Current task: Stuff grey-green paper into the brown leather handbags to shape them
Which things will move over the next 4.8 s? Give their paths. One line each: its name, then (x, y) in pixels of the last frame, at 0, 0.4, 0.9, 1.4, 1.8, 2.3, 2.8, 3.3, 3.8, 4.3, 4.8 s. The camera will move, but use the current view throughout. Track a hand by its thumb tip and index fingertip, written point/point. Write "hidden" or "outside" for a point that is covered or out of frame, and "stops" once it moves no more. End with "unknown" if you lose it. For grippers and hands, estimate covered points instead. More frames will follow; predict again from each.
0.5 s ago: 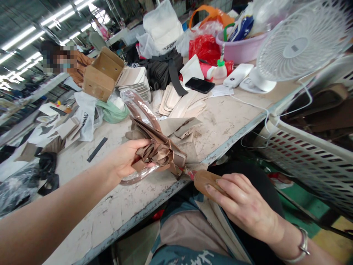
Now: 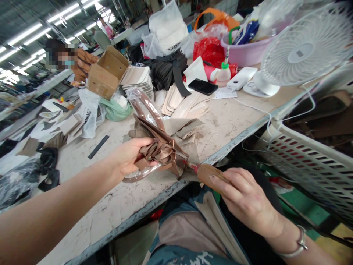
brown leather handbag: (164, 149) (164, 148) (165, 146) (167, 143) (168, 143) (171, 140) stops
amber glue bottle with red nozzle: (212, 177) (210, 181) (211, 181) (215, 174) (215, 173) (218, 171) (218, 168) (219, 168) (222, 162) (218, 171) (218, 169)
right hand: (224, 189)/(213, 179) (222, 190)/(209, 182) (223, 188)/(209, 179) (225, 185)/(212, 176) (225, 182)/(214, 173) (229, 185)/(217, 176) (226, 183)/(214, 176) (227, 184)/(215, 177) (230, 180)/(218, 173) (226, 186)/(213, 178) (227, 186)/(214, 177)

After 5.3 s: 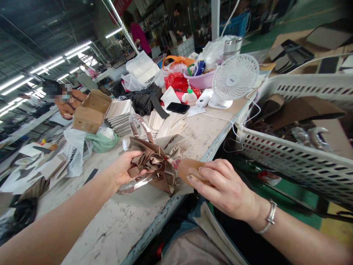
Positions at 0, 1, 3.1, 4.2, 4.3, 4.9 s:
amber glue bottle with red nozzle: (193, 172) (193, 165) (201, 170) (197, 164) (198, 166) (200, 179)
left hand: (145, 156)/(150, 155) (147, 154)/(151, 154) (150, 152)/(154, 153) stops
right hand: (202, 185)/(191, 181) (200, 178)/(190, 173) (210, 186)/(199, 181) (205, 177)/(194, 172) (206, 180)/(194, 174) (209, 191)/(196, 185)

